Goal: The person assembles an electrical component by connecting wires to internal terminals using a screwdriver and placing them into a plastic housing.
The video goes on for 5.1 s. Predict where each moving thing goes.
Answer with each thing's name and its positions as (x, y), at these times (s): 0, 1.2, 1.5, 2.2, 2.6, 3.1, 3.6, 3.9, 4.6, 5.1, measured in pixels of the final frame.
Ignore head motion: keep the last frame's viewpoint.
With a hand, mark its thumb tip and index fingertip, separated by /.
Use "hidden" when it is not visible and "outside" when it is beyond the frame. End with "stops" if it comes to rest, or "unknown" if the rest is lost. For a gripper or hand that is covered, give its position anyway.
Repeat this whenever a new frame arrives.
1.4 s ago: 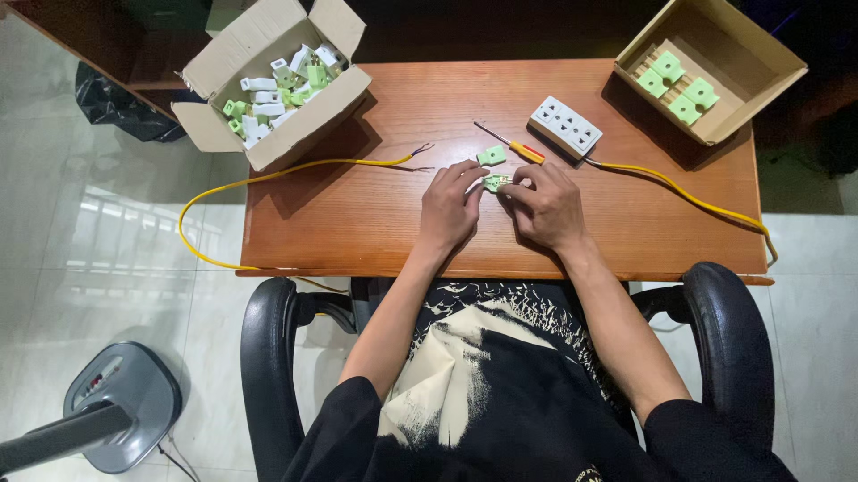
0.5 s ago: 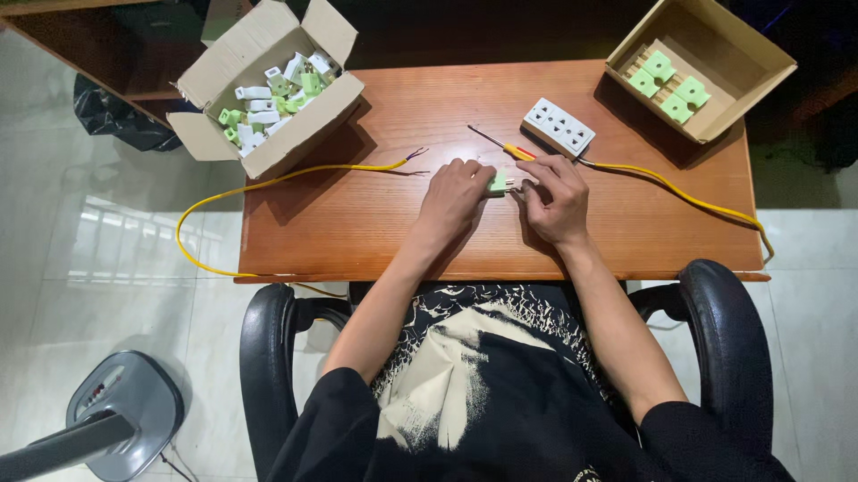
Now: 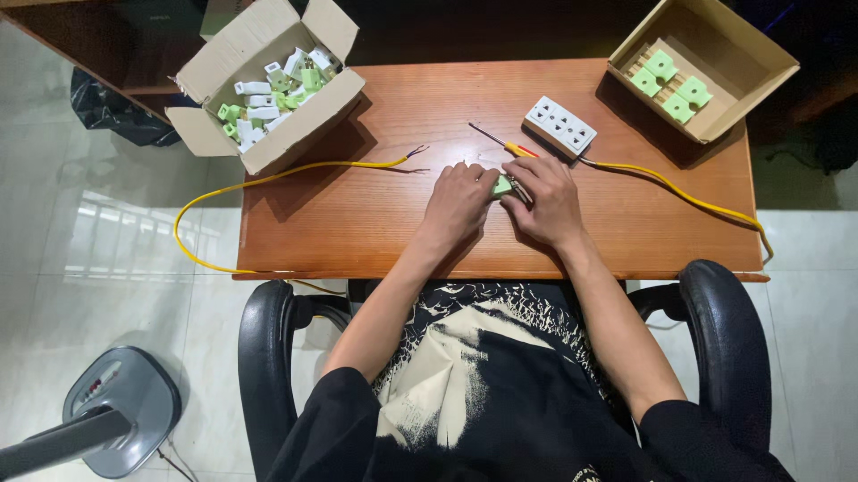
green two-pin plug: (503, 187) (501, 195) (498, 197) (498, 196) (517, 173) (518, 173) (519, 176) (517, 179) (508, 188) (450, 172)
left hand: (483, 197)/(494, 177) (485, 203)/(495, 196) (491, 208)/(495, 188) (497, 206)/(492, 186) (459, 168)/(462, 166) (505, 183)/(502, 184) (513, 182)/(506, 182) (514, 187)/(507, 175) (509, 201)/(507, 186) (453, 177)/(450, 168)
right hand: (501, 196)/(501, 166) (507, 189)/(501, 178) (497, 202)/(501, 187) (498, 200)/(504, 183) (516, 179)/(524, 165) (515, 178)/(525, 159) (513, 183)/(524, 160) (511, 183)/(521, 162) (513, 186)/(524, 150) (473, 184)/(472, 174)

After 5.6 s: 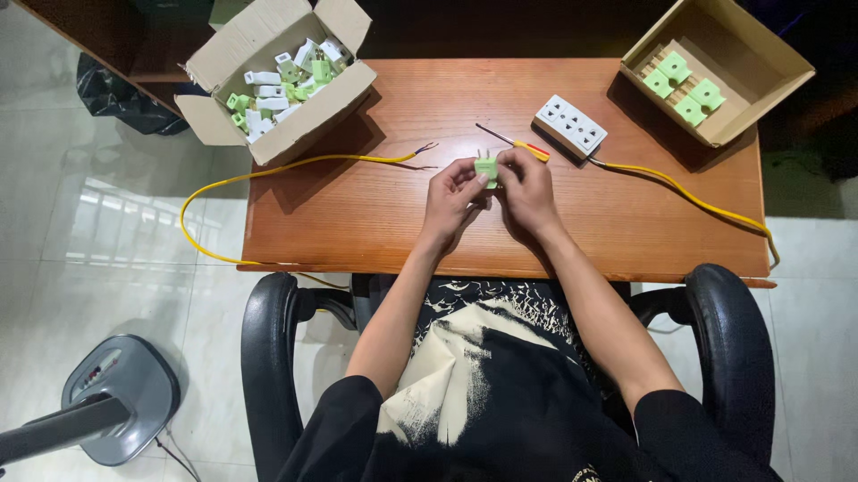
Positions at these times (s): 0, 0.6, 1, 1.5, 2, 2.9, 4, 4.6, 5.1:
red and yellow screwdriver: (515, 143) (515, 143) (515, 143) (515, 143) (516, 144) (529, 182) stops
left hand: (489, 176)/(488, 161) (500, 176)/(495, 159) (498, 178)/(490, 159) (498, 176)/(495, 166) (488, 175)/(475, 164) (483, 175)/(470, 167) (487, 181)/(473, 172) stops
right hand: (495, 166)/(496, 163) (500, 165)/(498, 163) (508, 169)/(499, 168) (501, 167)/(506, 159) (516, 170)/(520, 147) (545, 186)/(535, 179) (519, 191)/(544, 173) (527, 187)/(550, 179) (528, 184)/(539, 186)

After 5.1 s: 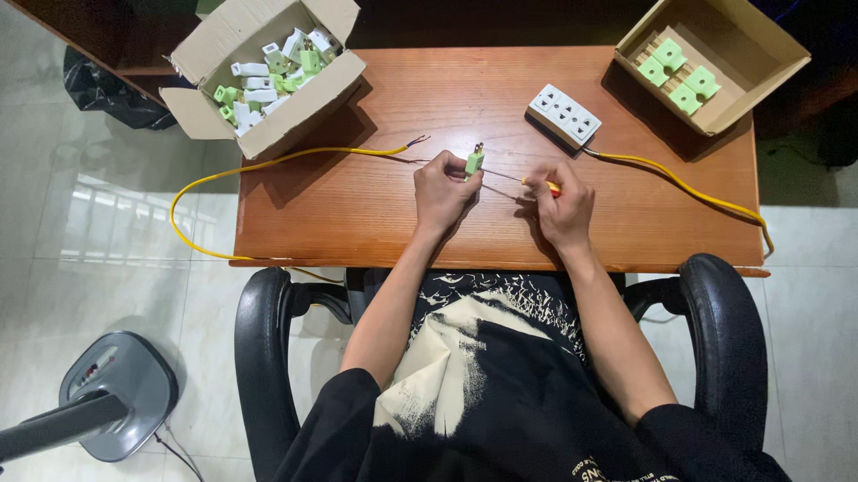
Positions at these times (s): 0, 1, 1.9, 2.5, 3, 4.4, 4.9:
red and yellow screwdriver: (523, 179) (519, 176) (514, 180) (514, 179) (514, 182) (480, 75) (480, 77)
right hand: (521, 175)/(531, 177) (522, 180)/(537, 171) (517, 184)/(532, 178) (514, 182)/(530, 175) (515, 182)/(531, 182) (489, 80)/(501, 77) (483, 162)/(477, 153)

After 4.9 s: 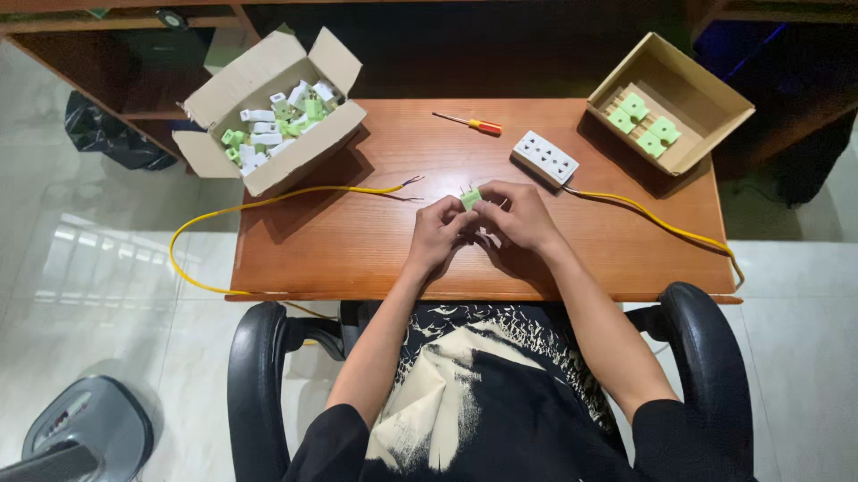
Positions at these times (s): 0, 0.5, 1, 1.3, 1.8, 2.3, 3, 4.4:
green two-pin plug: (471, 199) (663, 97) (670, 107) (676, 115) stops
red and yellow screwdriver: (471, 123) (471, 123) (471, 123) (471, 123) (471, 123) (471, 123) (470, 124) (517, 212)
green two-pin plug: hidden hidden hidden hidden hidden hidden (457, 208) (474, 207)
left hand: (476, 213)/(471, 214) (477, 213)/(476, 220) (478, 214)/(476, 218) (478, 233)/(473, 222) (270, 124)/(257, 108) (314, 117)/(310, 116) (460, 213)/(460, 203) (464, 203)/(480, 198)
right hand: (475, 198)/(469, 191) (689, 105)/(682, 103) (691, 110)/(685, 113) (581, 201)/(593, 202) (540, 255)/(551, 257) (539, 258)/(554, 260) (480, 146)/(481, 132) (525, 216)/(523, 208)

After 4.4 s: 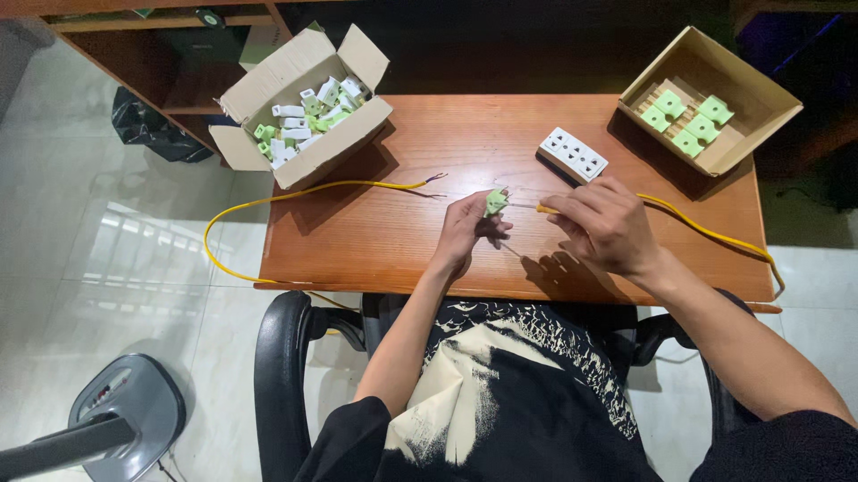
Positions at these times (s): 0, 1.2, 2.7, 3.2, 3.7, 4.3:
red and yellow screwdriver: (539, 208) (537, 205) (531, 193) stops
left hand: (486, 198)/(502, 193) (503, 205)/(500, 199) (510, 210)/(506, 209) stops
right hand: (548, 213)/(546, 204) (545, 209)/(548, 206) (532, 196)/(538, 182) (527, 200)/(526, 169) (529, 187)/(520, 172) (534, 189)/(526, 172)

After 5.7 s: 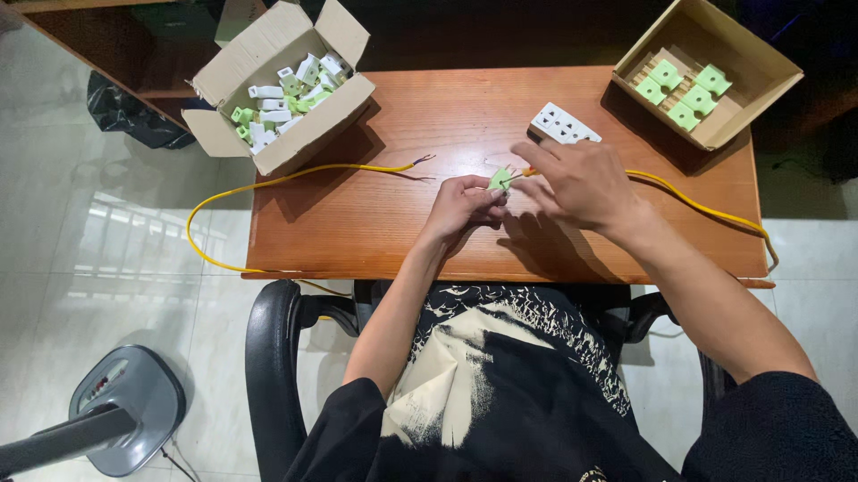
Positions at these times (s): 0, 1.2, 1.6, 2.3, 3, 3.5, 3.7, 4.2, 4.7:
red and yellow screwdriver: (526, 173) (524, 172) (517, 166) (523, 153) (527, 137) stops
green two-pin plug: (500, 179) (499, 181) (482, 170) (484, 173) (487, 166) (490, 163) (490, 164) (486, 175) (482, 190)
left hand: (504, 191)/(502, 186) (500, 189)/(499, 187) (482, 176)/(482, 177) (480, 180)/(482, 177) (481, 189)/(480, 169) (485, 182)/(481, 158) (488, 182)/(481, 156) (484, 186)/(481, 165) (483, 200)/(477, 181)
right hand: (522, 178)/(514, 150) (529, 170)/(513, 149) (528, 168)/(516, 156) (501, 178)/(505, 154) (492, 174)/(495, 153) (495, 169)/(495, 148) (494, 171)/(496, 150) (488, 180)/(491, 161) (501, 152)/(502, 150)

